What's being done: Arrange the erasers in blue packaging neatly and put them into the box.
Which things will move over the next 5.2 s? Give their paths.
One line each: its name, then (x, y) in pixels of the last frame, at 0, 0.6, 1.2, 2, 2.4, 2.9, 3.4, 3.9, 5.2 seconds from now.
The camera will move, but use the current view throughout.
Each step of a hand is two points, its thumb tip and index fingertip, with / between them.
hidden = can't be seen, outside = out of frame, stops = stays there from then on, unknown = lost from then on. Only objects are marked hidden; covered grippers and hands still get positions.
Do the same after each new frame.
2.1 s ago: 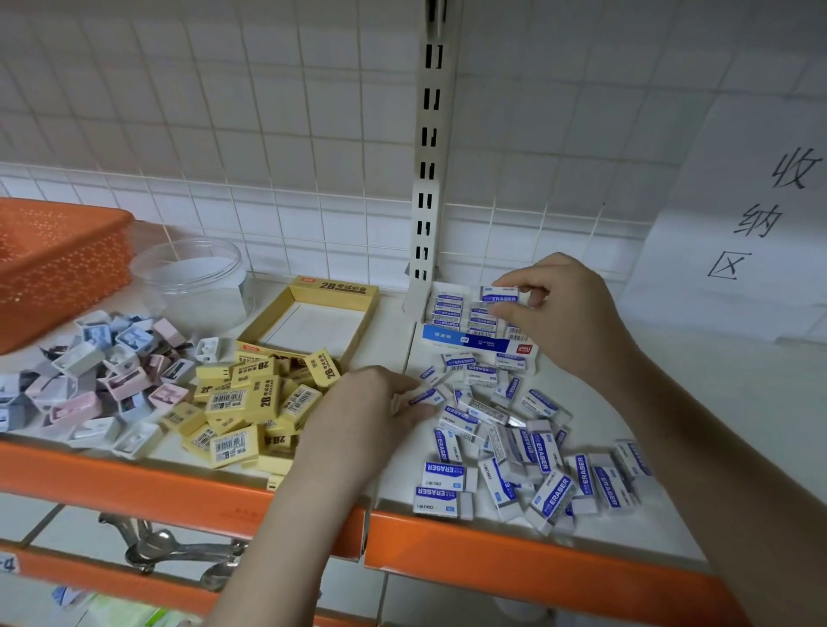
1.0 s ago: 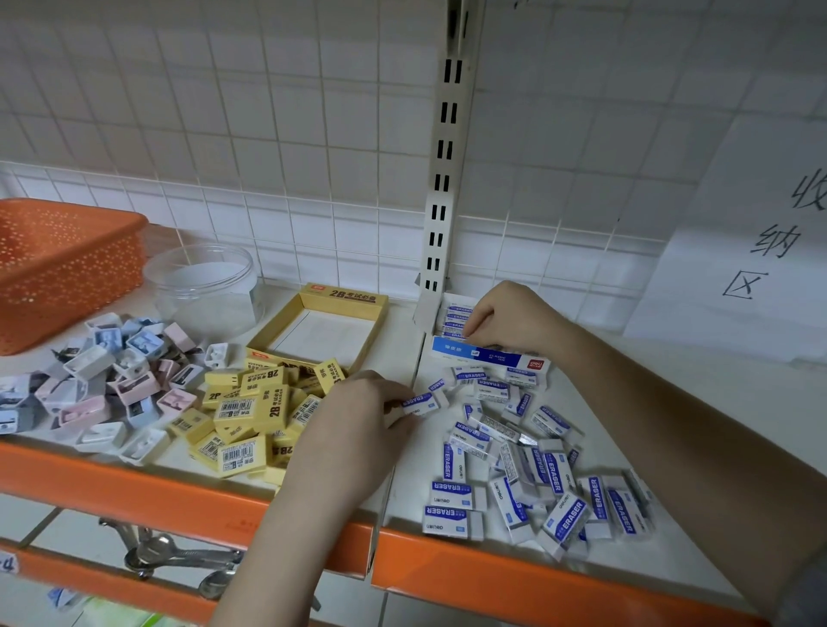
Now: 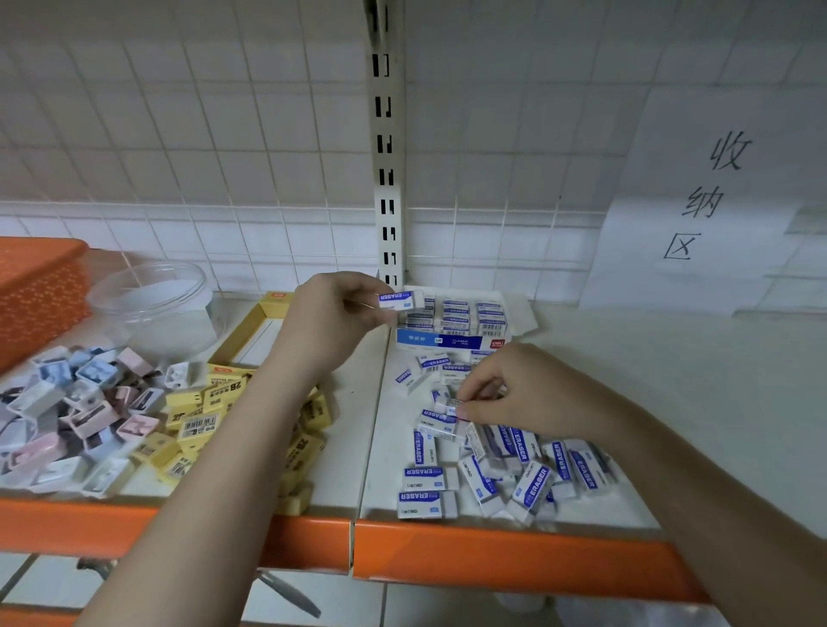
blue and white eraser: (399, 300) (424, 281) (423, 325) hidden hidden hidden hidden hidden hidden
blue and white eraser: (463, 406) (505, 357) (529, 358) (526, 360) (515, 342) (504, 312) (458, 326) hidden hidden
blue and white eraser: (438, 421) (438, 421) (438, 421) (438, 421) (438, 421) (438, 421) (439, 425) (432, 415) (435, 289)
left hand: (391, 308)/(396, 297) (420, 272)/(422, 262) (436, 313)/(445, 320) (418, 327)/(432, 316) (413, 320)/(427, 309) (408, 336)/(418, 341) (439, 410)/(445, 394) (429, 415)/(438, 393) (427, 282)/(423, 277)
right hand: (451, 410)/(448, 411) (508, 345)/(501, 354) (529, 347)/(525, 354) (525, 347)/(519, 353) (525, 345)/(513, 329) (502, 325)/(498, 303) (459, 330)/(461, 319) (461, 334)/(463, 333) (492, 428)/(503, 419)

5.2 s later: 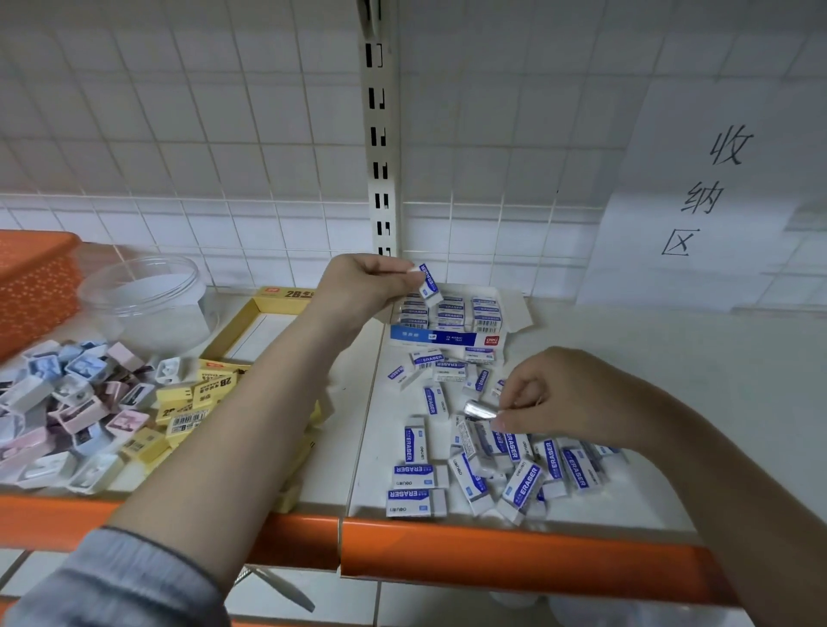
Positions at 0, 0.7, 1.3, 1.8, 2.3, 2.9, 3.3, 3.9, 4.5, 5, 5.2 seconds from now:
blue and white eraser: (428, 284) (452, 302) (449, 325) (452, 320) hidden hidden hidden hidden hidden hidden hidden
blue and white eraser: (517, 443) (544, 380) (546, 363) (554, 339) (508, 297) (485, 325) (481, 324) hidden hidden hidden hidden
left hand: (419, 277)/(416, 273) (454, 295)/(459, 288) (455, 316)/(459, 312) (443, 310)/(447, 307) (423, 310)/(434, 305) (395, 376)/(403, 369) (398, 383)/(406, 373) (365, 346)/(378, 346) (408, 299)/(412, 286) (413, 328)/(412, 310) (412, 324)/(412, 307)
right hand: (484, 426)/(495, 417) (529, 360)/(530, 362) (548, 349)/(550, 338) (549, 327)/(549, 317) (513, 294)/(503, 285) (505, 324)/(505, 332) (484, 328)/(491, 313) (459, 327)/(458, 321) (453, 330)/(458, 314) (481, 316)/(488, 313) (478, 315)/(485, 313)

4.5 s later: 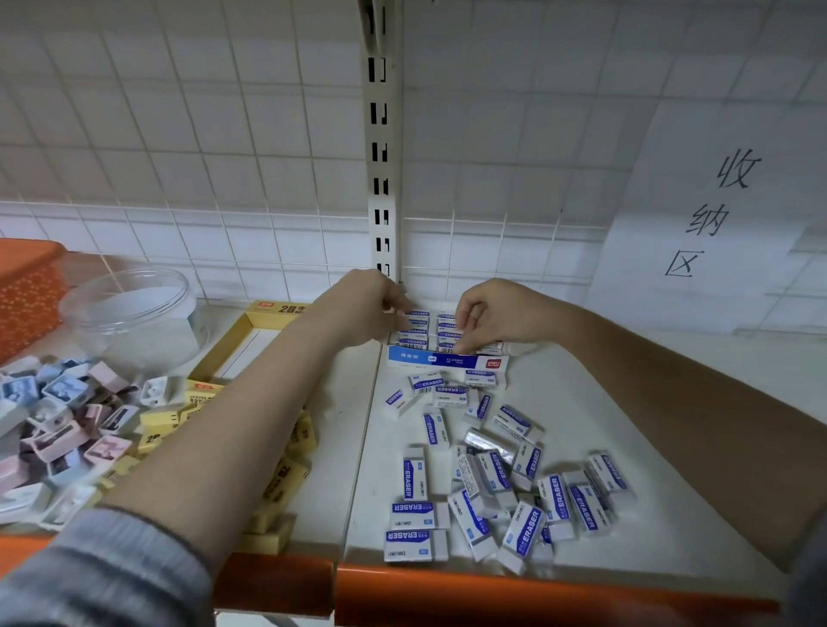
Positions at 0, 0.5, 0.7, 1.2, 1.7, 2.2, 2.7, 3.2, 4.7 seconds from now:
blue and white eraser: (514, 421) (514, 421) (514, 421) (514, 421) (511, 414) (526, 342) (519, 328) (490, 339) hidden
blue and white eraser: (428, 380) (428, 380) (428, 380) (428, 380) (428, 380) (426, 381) (411, 371) (404, 384) (435, 316)
left hand: (408, 319)/(411, 305) (412, 348)/(410, 328) (411, 344)/(411, 325) (407, 334)/(418, 312) (416, 364)/(411, 348) (418, 380)/(420, 358) (400, 372)/(397, 361) (392, 382)/(389, 355) (392, 337)/(391, 303)
right hand: (454, 351)/(459, 334) (483, 336)/(490, 334) (480, 336)/(487, 334) (492, 402)/(491, 382) (508, 425)/(510, 413) (520, 331)/(519, 341) (520, 345)/(507, 319) (490, 339)/(487, 329) (444, 310)/(440, 310)

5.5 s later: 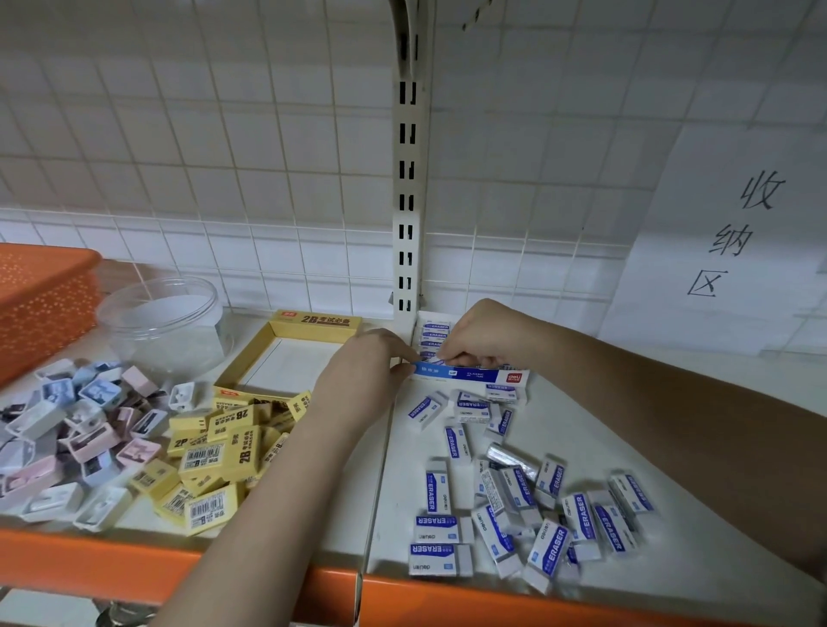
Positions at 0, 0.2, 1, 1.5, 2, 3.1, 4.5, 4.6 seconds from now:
blue and white eraser: (426, 408) (426, 408) (429, 408) (410, 404) (387, 395) (394, 352) hidden hidden
blue and white eraser: (473, 408) (473, 408) (471, 406) (488, 337) (454, 338) hidden hidden hidden
left hand: (410, 355)/(419, 346) (409, 354)/(420, 345) (424, 407)/(420, 389) (395, 399)/(402, 375) (376, 392)/(380, 372) (381, 348)/(383, 323) (490, 359)/(505, 370) (480, 362)/(494, 374)
right hand: (442, 361)/(447, 365) (435, 362)/(460, 350) (466, 420)/(457, 390) (484, 340)/(475, 337) (459, 331)/(455, 333) (475, 336)/(477, 344) (538, 354)/(542, 341) (537, 351)/(541, 338)

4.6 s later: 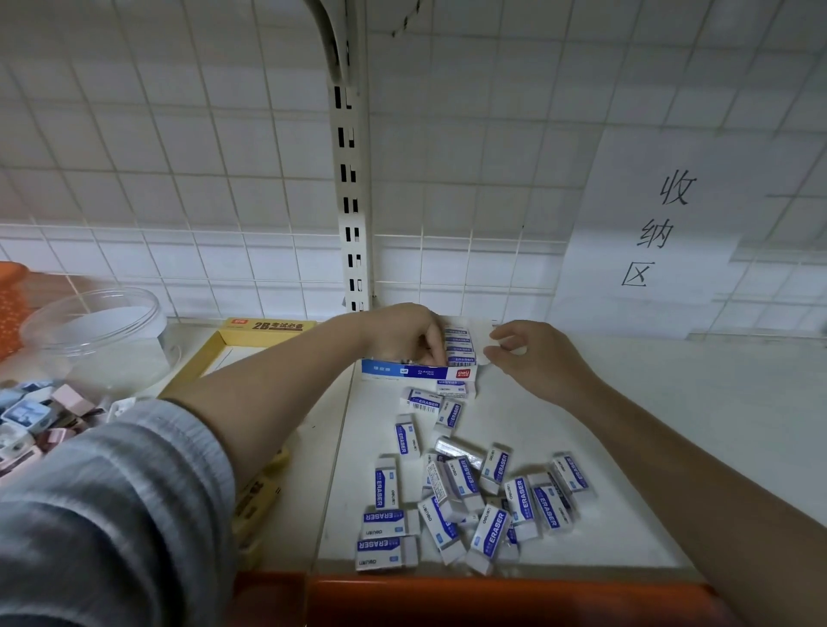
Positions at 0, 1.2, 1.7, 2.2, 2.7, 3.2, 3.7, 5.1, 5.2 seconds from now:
blue and white eraser: (450, 415) (450, 415) (450, 415) (450, 415) (462, 409) (486, 356) (426, 354) (458, 353) (456, 353)
blue and white eraser: (407, 437) (407, 437) (407, 437) (407, 437) (407, 437) (411, 436) (362, 410) (363, 404) (365, 402)
left hand: (432, 359)/(445, 370) (362, 387)/(378, 378) (358, 390)/(372, 381) (356, 395)/(371, 390) (366, 403)/(386, 396) (402, 430)/(429, 415) (350, 418)/(364, 388) (350, 410)/(366, 381) (353, 407)/(369, 377)
right hand: (484, 346)/(488, 333) (448, 356)/(417, 369) (435, 356)/(431, 368) (458, 373)/(430, 385) (461, 420)/(446, 404) (478, 366)/(476, 355) (438, 353)/(429, 345) (457, 363)/(455, 349) (458, 361)/(454, 351)

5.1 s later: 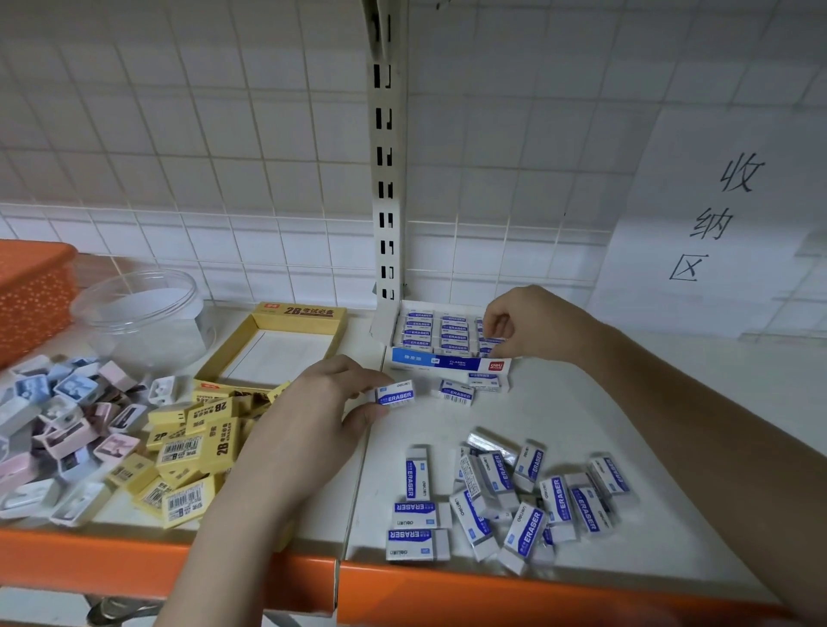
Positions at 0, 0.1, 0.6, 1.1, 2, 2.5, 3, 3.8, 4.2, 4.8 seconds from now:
blue and white eraser: (394, 393) (396, 391) (440, 358) (510, 342) hidden hidden hidden hidden hidden hidden
blue and white eraser: (456, 392) (456, 392) (456, 392) (456, 392) (456, 392) (456, 392) (456, 392) (414, 402) (399, 394) (404, 384)
blue and white eraser: (485, 380) (485, 380) (485, 380) (485, 380) (485, 380) (485, 380) (485, 380) (486, 381) (504, 407) (509, 335)
left hand: (382, 399)/(398, 370) (384, 396)/(401, 366) (432, 374)/(425, 341) (444, 348)/(444, 349) (441, 358)/(449, 346) (441, 356)/(451, 339) (438, 375)/(452, 370) (419, 407)/(411, 372) (396, 403)/(400, 381) (396, 395)/(404, 375)
right hand: (489, 355)/(488, 340) (490, 353)/(487, 343) (449, 343)/(442, 341) (513, 330)/(509, 334) (501, 348)/(511, 336) (503, 347)/(501, 331) (506, 377)/(496, 365) (504, 384)/(484, 369) (494, 400)/(491, 372) (496, 328)/(513, 326)

